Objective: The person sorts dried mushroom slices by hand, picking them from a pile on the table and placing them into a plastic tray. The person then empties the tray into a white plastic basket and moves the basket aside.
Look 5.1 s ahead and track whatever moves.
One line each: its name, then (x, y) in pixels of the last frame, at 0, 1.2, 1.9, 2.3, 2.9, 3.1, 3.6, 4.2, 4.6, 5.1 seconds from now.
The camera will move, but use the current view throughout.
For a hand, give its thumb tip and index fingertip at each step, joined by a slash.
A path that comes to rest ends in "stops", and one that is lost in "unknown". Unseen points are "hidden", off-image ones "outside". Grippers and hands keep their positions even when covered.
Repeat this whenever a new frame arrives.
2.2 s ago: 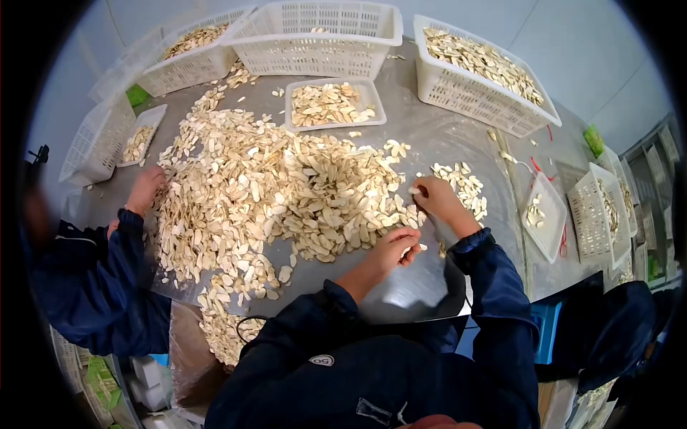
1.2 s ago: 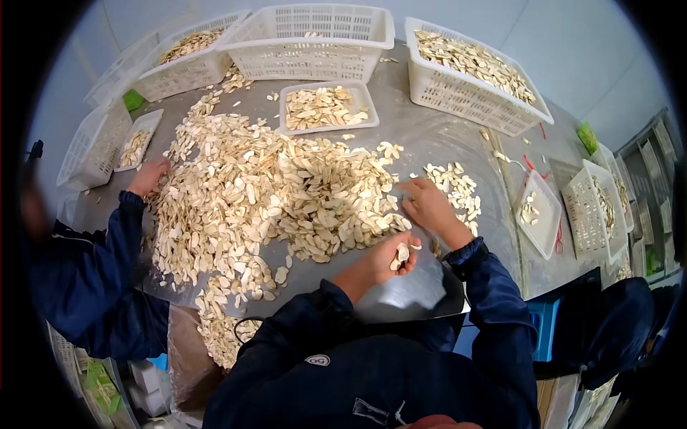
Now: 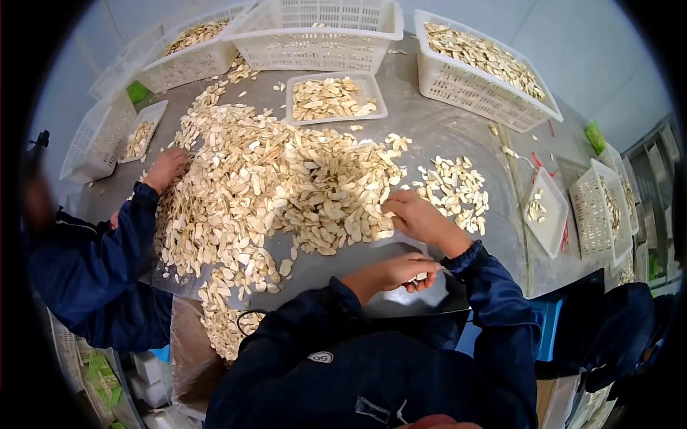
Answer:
handful of dried mushroom slices: (419, 278) (415, 260) (403, 243) (397, 241) stops
left hand: (438, 265)/(428, 283) (427, 243)/(428, 254) (408, 225)/(414, 227) (403, 220)/(407, 220) (396, 212)/(405, 218) (397, 214)/(407, 219) stops
right hand: (396, 219)/(389, 214) (410, 213)/(413, 206) (409, 198)/(413, 199) (406, 197)/(410, 197) (409, 209)/(414, 204) (408, 180)/(409, 178) (404, 163)/(404, 160) (409, 178)/(410, 179) (401, 136)/(400, 131) (411, 155)/(413, 156)

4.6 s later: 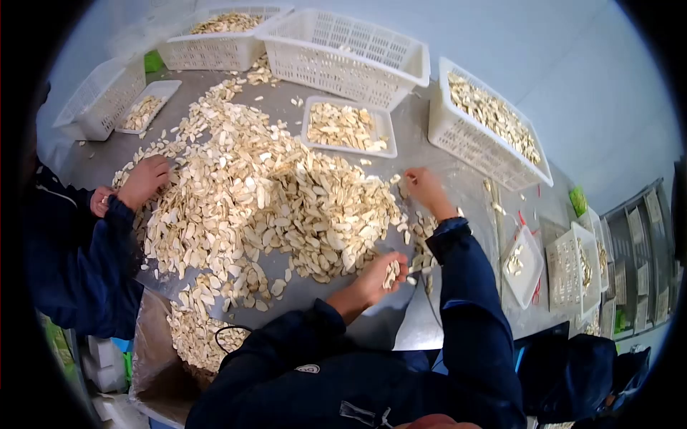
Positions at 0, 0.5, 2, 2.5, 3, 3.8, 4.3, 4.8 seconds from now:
right hand: (408, 180)/(407, 174) (414, 200)/(415, 200) (421, 206)/(420, 205) (420, 217)/(413, 204) (402, 212)/(404, 208) (431, 212)/(430, 209) (438, 225)/(439, 223) (422, 228)/(423, 228)

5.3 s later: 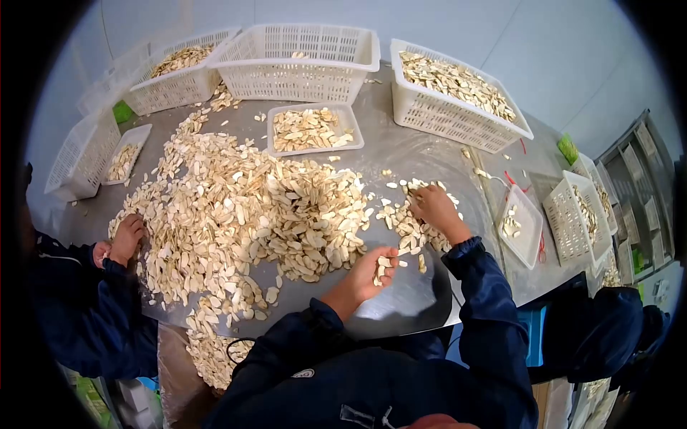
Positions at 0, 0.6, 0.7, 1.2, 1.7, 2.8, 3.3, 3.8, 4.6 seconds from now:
left hand: (389, 249)/(394, 254) (389, 251)/(394, 255) (390, 250)/(394, 255) (389, 250)/(392, 253) (379, 242)/(382, 244) (382, 242)/(388, 245) (381, 243)/(386, 247) (377, 238)/(384, 243) (382, 244)/(388, 247)
right hand: (416, 202)/(418, 197) (439, 208)/(435, 206) (441, 201)/(438, 196) (403, 186)/(401, 179) (354, 193)/(354, 182) (390, 205)/(390, 194) (393, 195)/(386, 189) (386, 220)/(387, 220) (375, 218)/(371, 213)

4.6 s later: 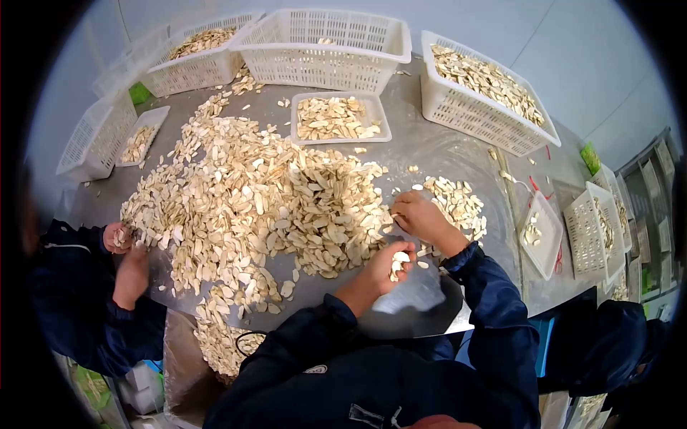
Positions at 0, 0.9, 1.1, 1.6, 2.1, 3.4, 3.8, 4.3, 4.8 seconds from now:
left hand: (406, 245)/(411, 248) (404, 244)/(411, 248) (399, 238)/(409, 245) (412, 250)/(419, 253) (414, 253)/(422, 257) (414, 252)/(421, 258) (414, 251)/(421, 256) (401, 239)/(413, 245) (416, 255)/(421, 254)
right hand: (400, 217)/(397, 211) (396, 202)/(396, 201) (411, 216)/(410, 223) (410, 211)/(409, 203) (414, 221)/(412, 216) (412, 206)/(410, 204) (414, 212)/(407, 204) (400, 222)/(397, 217) (415, 207)/(417, 203)

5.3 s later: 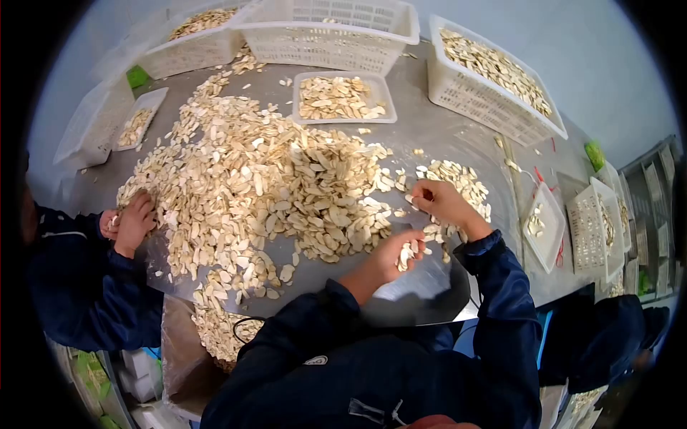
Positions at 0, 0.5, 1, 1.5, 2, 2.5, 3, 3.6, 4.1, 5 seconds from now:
handful of dried mushroom slices: (407, 255) (407, 256) (406, 256) (403, 252) (399, 245) (397, 244) (399, 244) (414, 266) (419, 280) (419, 286)
left hand: (417, 232)/(424, 237) (416, 234)/(423, 237) (416, 234)/(421, 235) (413, 230)/(417, 233) (404, 221)/(408, 223) (404, 220)/(407, 224) (401, 219)/(410, 224) (426, 244)/(430, 251) (437, 261)/(440, 272) (440, 267)/(441, 281)
right hand: (417, 203)/(418, 198) (446, 240)/(449, 236) (446, 243)/(447, 238) (440, 202)/(435, 195) (394, 178)/(390, 175) (387, 175)/(389, 173) (383, 196)/(379, 187) (380, 197)/(377, 191) (389, 223)/(387, 213) (405, 218)/(403, 208)

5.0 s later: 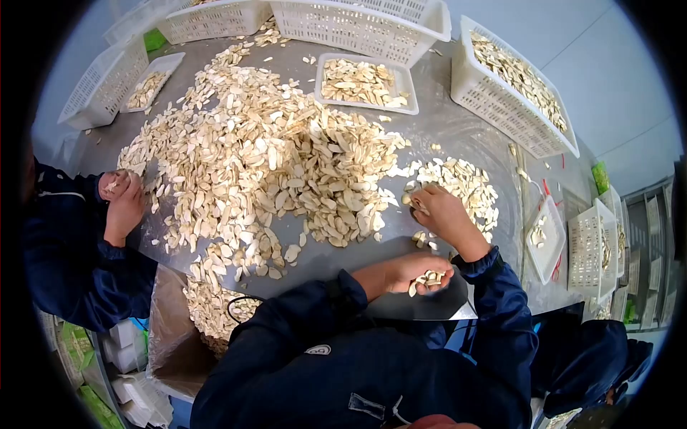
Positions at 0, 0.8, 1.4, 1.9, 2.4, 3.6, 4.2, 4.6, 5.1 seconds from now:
handful of dried mushroom slices: (426, 281) (417, 251) (476, 291) (597, 147) hidden hidden hidden hidden hidden
left hand: (449, 264)/(448, 278) (427, 227)/(432, 233) (486, 288)/(493, 282) (424, 256)/(429, 245) (355, 279)/(365, 266) (318, 303)/(342, 306) (347, 332)/(364, 314) (385, 307)/(397, 286) (376, 222)/(375, 218)
right hand: (419, 211)/(419, 200) (462, 259)/(463, 242) (480, 285)/(470, 270) (613, 151)/(604, 138) (560, 241)/(555, 237) (545, 291)/(551, 286) (546, 297)/(555, 295) stops

